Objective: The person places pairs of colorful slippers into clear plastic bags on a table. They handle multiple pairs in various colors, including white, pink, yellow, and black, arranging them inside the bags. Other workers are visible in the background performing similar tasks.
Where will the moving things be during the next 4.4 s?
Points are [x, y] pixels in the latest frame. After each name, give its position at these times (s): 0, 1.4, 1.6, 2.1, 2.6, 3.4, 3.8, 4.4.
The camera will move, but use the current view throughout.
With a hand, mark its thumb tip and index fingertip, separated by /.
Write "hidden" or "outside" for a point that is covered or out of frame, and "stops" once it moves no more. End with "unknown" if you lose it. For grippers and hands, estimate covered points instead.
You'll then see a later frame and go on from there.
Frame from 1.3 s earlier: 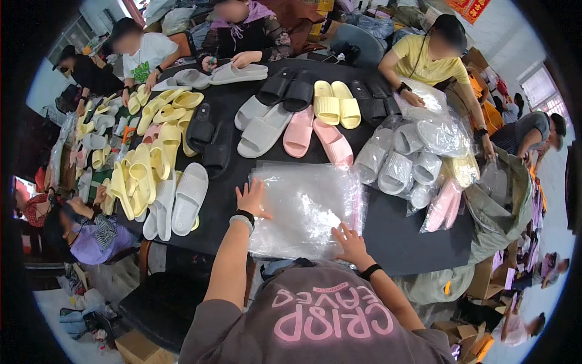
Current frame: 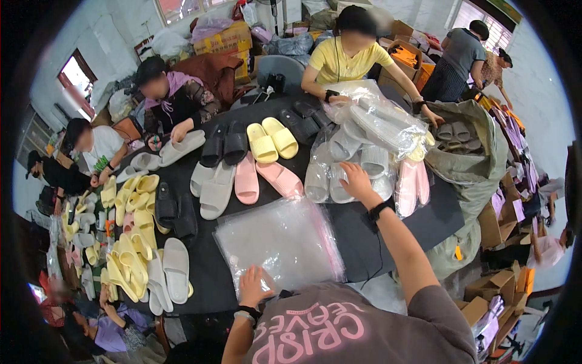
pair of light gray slippers: [329, 178] [271, 257] [276, 255] [274, 253] [272, 254] [352, 229] [331, 219] [276, 245]
clear plastic bag: [327, 176] [275, 254] [280, 252] [275, 252] [275, 251] [278, 249] stops
left hand: [273, 292]/[260, 268] [232, 266]/[239, 264] [241, 265]/[241, 263] [240, 269]/[238, 264] [250, 275]/[244, 264] [266, 278]/[250, 264] [278, 284]/[255, 263] [258, 279]/[252, 267]
right hand: [342, 180]/[342, 164] [301, 258]/[296, 253] [319, 235]/[321, 223] [313, 239]/[307, 238] [301, 263]/[290, 258] [365, 243]/[364, 241] [349, 240]/[346, 238] [315, 263]/[310, 257]

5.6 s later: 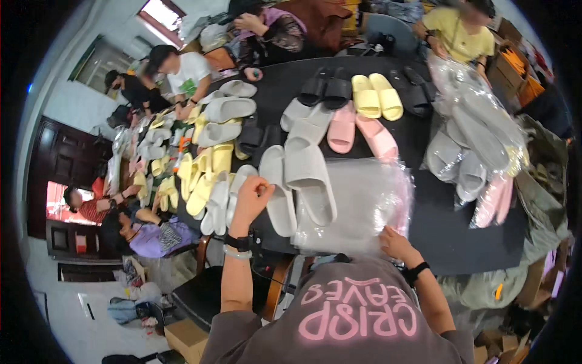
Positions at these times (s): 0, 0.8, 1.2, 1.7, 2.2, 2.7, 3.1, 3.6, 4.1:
pair of light gray slippers: [297, 185] [199, 177] stops
pair of light gray slippers: [486, 129] [486, 129] [486, 129] [486, 129] [484, 134] [426, 172] [369, 201] stops
clear plastic bag: [486, 127] [486, 127] [486, 127] [486, 127] [484, 132] [424, 163] [361, 203] [355, 211] [356, 205]
left hand: [272, 188]/[266, 188] [204, 185]/[189, 180] [313, 225]/[290, 211] [318, 236]/[296, 217] [330, 239]/[322, 218] [332, 239]/[323, 217] [327, 234]/[323, 217] [311, 213]/[308, 210] [309, 202]/[310, 200]
right hand: [383, 249]/[381, 237] [385, 248]/[383, 237] [399, 230]/[409, 211] [441, 194]/[458, 182] [501, 162]/[510, 152] [458, 189]/[449, 171] [362, 258]/[347, 251] [404, 208]/[416, 196] [403, 196]/[402, 194]

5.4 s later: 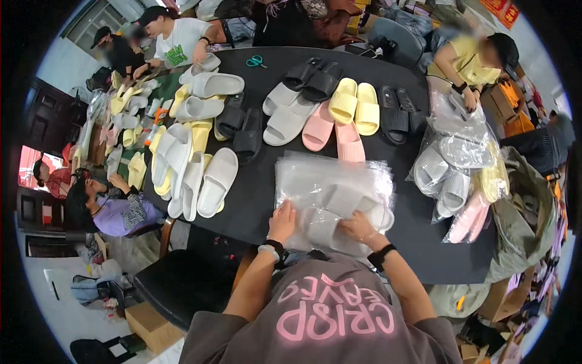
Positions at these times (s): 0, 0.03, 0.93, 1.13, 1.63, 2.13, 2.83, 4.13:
pair of light gray slippers: [346, 218] [350, 220] [336, 202] [330, 208] [332, 207] [288, 185] [173, 167] [177, 170]
left hand: [293, 214]/[286, 202] [295, 214]/[287, 201] [300, 213]/[287, 195] [290, 213]/[283, 196] [329, 222]/[324, 214] [269, 187]/[255, 193] [160, 160]/[158, 162] [300, 244]/[282, 211]
right hand: [345, 230]/[339, 224] [352, 229]/[346, 225] [330, 221]/[335, 201] [340, 234]/[337, 221] [356, 250]/[358, 230] [354, 250]/[358, 232] [355, 250]/[359, 232] [349, 257]/[356, 228]

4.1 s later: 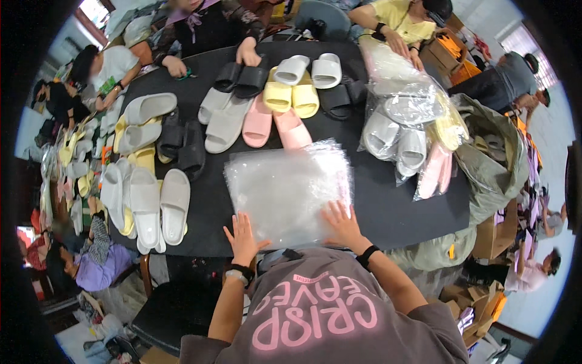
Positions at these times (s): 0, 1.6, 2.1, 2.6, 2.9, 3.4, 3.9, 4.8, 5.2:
pair of light gray slippers: [412, 107] [313, 181] [293, 201] [292, 206] [294, 205] [292, 205] [287, 204] [381, 185] [285, 193]
clear plastic bag: [412, 106] [313, 183] [292, 199] [292, 202] [293, 202] [292, 203] [290, 198] stops
left hand: [271, 243]/[244, 214] [260, 231]/[250, 214] [248, 213]/[245, 211] [244, 219]/[241, 213] [254, 218]/[245, 204] [258, 217]/[251, 202] [255, 223]/[255, 206] [262, 225]/[253, 208] [262, 225]/[249, 209]
right hand: [324, 242]/[322, 212] [339, 196]/[337, 185] [328, 203]/[342, 188] [345, 195]/[350, 189] [333, 199]/[339, 191] [344, 190]/[336, 192] [299, 219]/[290, 215] [389, 199]/[387, 191] [294, 210]/[291, 192]

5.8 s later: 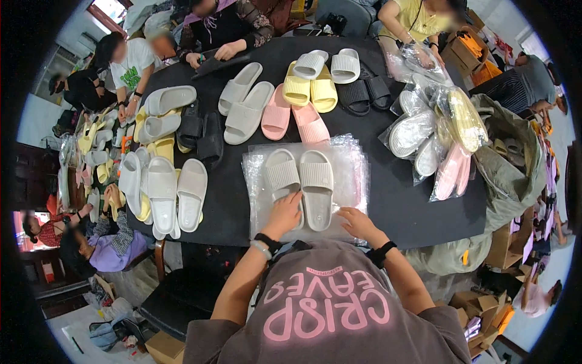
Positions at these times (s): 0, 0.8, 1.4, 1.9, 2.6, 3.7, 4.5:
pair of light gray slippers: [300, 187] [161, 181] [145, 164] [136, 176] [161, 157] stops
bagged pair of light gray slippers: [418, 144] [418, 144] [418, 144] [418, 144] [418, 144] [418, 144] [388, 200]
left hand: [300, 210]/[300, 195] [153, 178]/[147, 185] [170, 192]/[149, 175] [165, 191]/[144, 182] [282, 237]/[269, 205] [283, 235]/[274, 214] [306, 208]/[306, 191]
right hand: [343, 224]/[339, 213] [341, 226]/[338, 213] [342, 226]/[339, 212] [343, 228]/[341, 213] [340, 239]/[332, 215] [422, 168]/[416, 170] [367, 195]/[370, 185]

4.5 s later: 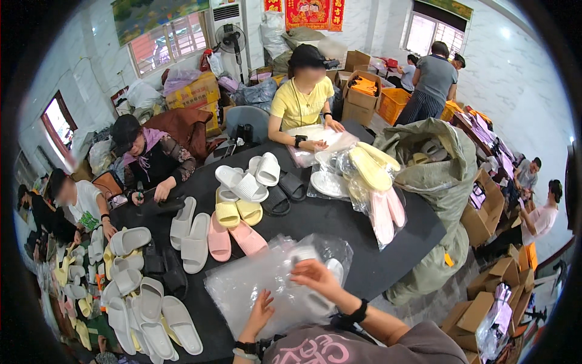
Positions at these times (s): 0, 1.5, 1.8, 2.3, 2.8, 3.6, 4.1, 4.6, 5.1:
bagged pair of light gray slippers: [316, 273] [295, 279] [296, 280] [297, 282] [325, 259] [274, 292] [272, 291] [265, 297] [270, 303]
left hand: [268, 306]/[263, 293] [201, 326]/[184, 332] [197, 325]/[188, 328] [200, 326]/[197, 324] [225, 315]/[222, 313] [230, 316]/[216, 312] [235, 306]/[236, 305] [222, 316]/[224, 315] [226, 318]/[228, 318]
right hand: [301, 277]/[301, 269] [299, 288]/[302, 279] [299, 286]/[301, 279] [303, 288]/[305, 280] [346, 255]/[346, 250] [312, 280]/[317, 264] [304, 271]/[304, 270] [312, 267]/[308, 271] [309, 287]/[303, 291]

